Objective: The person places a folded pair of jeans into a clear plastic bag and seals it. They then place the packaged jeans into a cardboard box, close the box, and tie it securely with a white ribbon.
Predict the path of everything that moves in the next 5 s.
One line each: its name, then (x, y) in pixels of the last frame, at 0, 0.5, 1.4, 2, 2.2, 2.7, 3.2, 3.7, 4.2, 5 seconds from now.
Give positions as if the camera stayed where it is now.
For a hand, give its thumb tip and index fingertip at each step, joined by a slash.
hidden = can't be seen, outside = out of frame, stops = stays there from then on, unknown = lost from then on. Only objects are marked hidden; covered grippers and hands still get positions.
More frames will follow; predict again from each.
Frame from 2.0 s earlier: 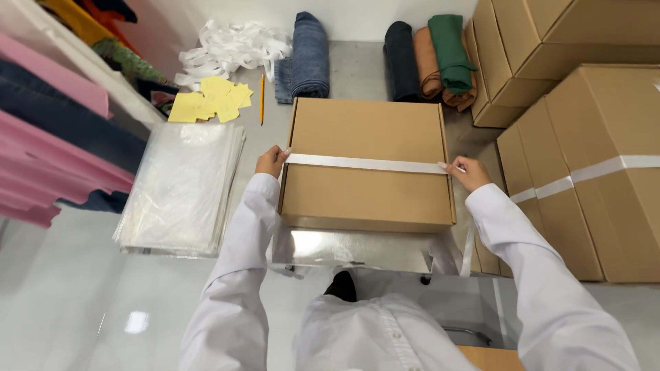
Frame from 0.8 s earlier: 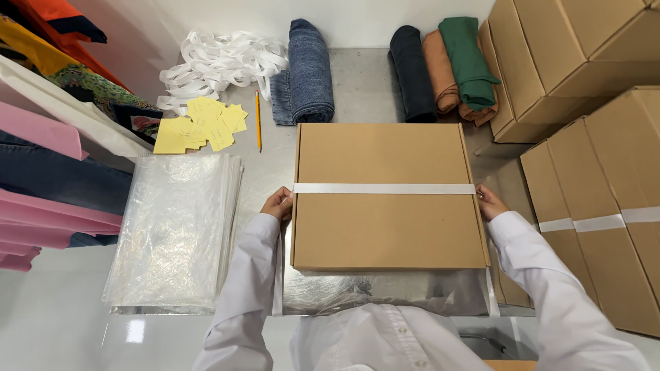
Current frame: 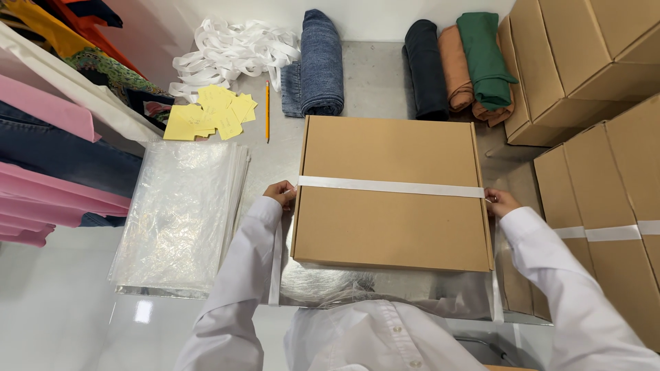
flat brown cardboard box: (391, 193) (391, 191) (425, 149) (427, 65) (421, 37) stops
long white ribbon: (391, 187) (388, 185) (504, 198) (469, 156) (460, 151) (390, 148) (395, 140) (394, 139) (402, 138) (403, 137)
left hand: (300, 188)/(297, 191) (300, 189)/(297, 192) (286, 157)/(290, 161) (312, 136)/(317, 134) (345, 136)/(348, 134) (387, 139)/(391, 136) (393, 128)/(398, 125) (399, 132)/(403, 130) stops
right hand: (476, 202)/(476, 197) (472, 195)/(476, 196) (503, 163)/(500, 169) (479, 137)/(477, 135) (472, 132)/(469, 130) (422, 133)/(419, 131) (419, 125)/(417, 126) (415, 126)/(413, 128) (417, 124)/(414, 125) (412, 121)/(413, 123)

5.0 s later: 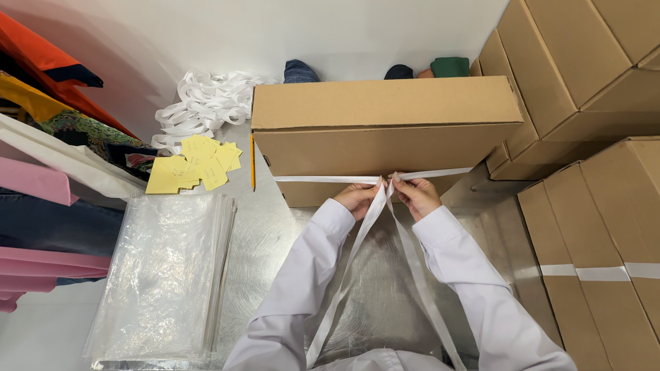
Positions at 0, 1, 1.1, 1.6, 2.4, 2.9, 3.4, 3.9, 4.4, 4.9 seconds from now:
long white ribbon: (384, 187) (386, 180) (386, 179) (382, 177) (380, 168) stops
left hand: (382, 180)/(387, 180) (386, 173)/(389, 172) (386, 173)/(389, 172) (386, 172)/(389, 174) (388, 162)/(384, 167) (388, 159)/(379, 166) (388, 160)/(379, 166) (386, 159)/(378, 165) (385, 162)/(378, 168) (380, 177)/(376, 180)
right hand: (391, 173)/(392, 174) (391, 165)/(394, 169) (391, 164)/(393, 167) (389, 166)/(393, 169) (385, 179)/(385, 179) (423, 203)/(434, 176) (388, 154)/(390, 160) (385, 162)/(384, 168) (387, 167)/(392, 171) (391, 160)/(393, 167)

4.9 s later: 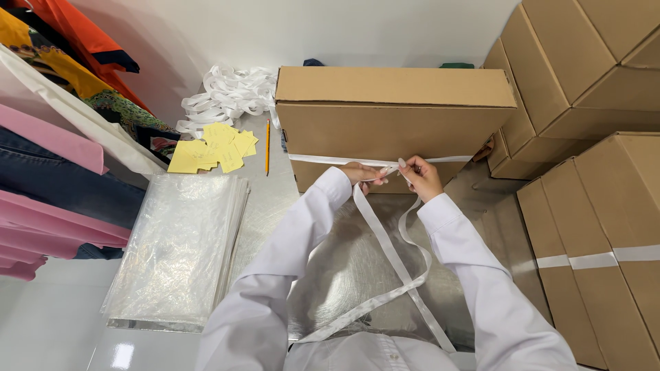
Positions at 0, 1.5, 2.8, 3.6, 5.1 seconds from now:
left hand: (388, 175)/(384, 179) (391, 139)/(385, 146) (420, 70)/(410, 70) (411, 71)/(405, 66) (412, 79)/(411, 58)
right hand: (399, 161)/(401, 169) (384, 169)/(385, 173) (389, 181)/(404, 180) (393, 183)/(391, 178) (389, 186)/(385, 182)

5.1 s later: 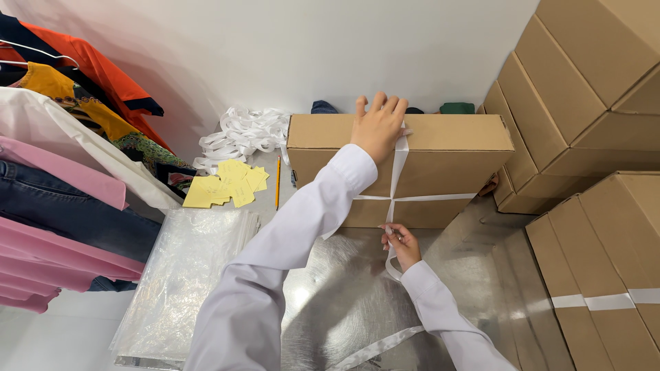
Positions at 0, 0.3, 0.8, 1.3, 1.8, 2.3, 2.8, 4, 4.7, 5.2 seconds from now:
flat brown cardboard box: (396, 168) (396, 168) (396, 168) (396, 168) (396, 168) (396, 168) (396, 168) (396, 167) (387, 170) (352, 162)
long white ribbon: (393, 200) (393, 200) (393, 200) (392, 201) (392, 200) (392, 200) (391, 199) (393, 199) (387, 201) (364, 197)
left hand: (403, 129)/(401, 111) (406, 130)/(398, 125) (405, 134)/(398, 107) (403, 136)/(399, 109) (403, 134)/(399, 112) (401, 133)/(401, 118) (407, 137)/(405, 98) (413, 136)/(406, 124) (402, 173)/(401, 118) (347, 181)/(321, 114)

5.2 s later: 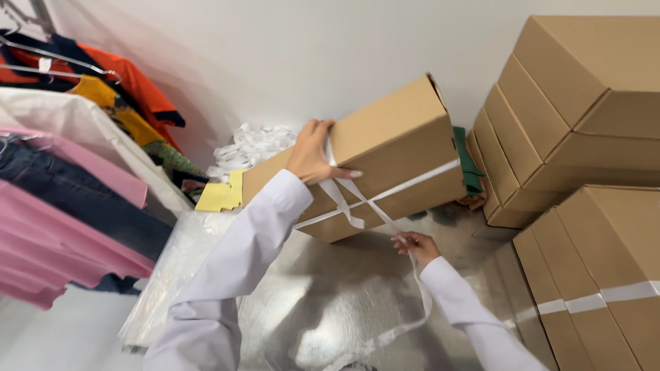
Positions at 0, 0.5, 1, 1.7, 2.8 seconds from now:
flat brown cardboard box: (361, 165) (368, 202) (383, 256) (372, 341) (358, 283)
long white ribbon: (369, 201) (356, 234) (375, 286) (384, 275) (366, 259)
left hand: (356, 179)/(336, 124) (320, 228)/(295, 175) (291, 299)/(284, 221) (326, 369)/(338, 301) (338, 329)/(359, 319)
right hand: (400, 236)/(394, 234) (430, 242)/(422, 242) (421, 230)/(416, 235) (389, 210)/(391, 206) (370, 195)/(373, 190)

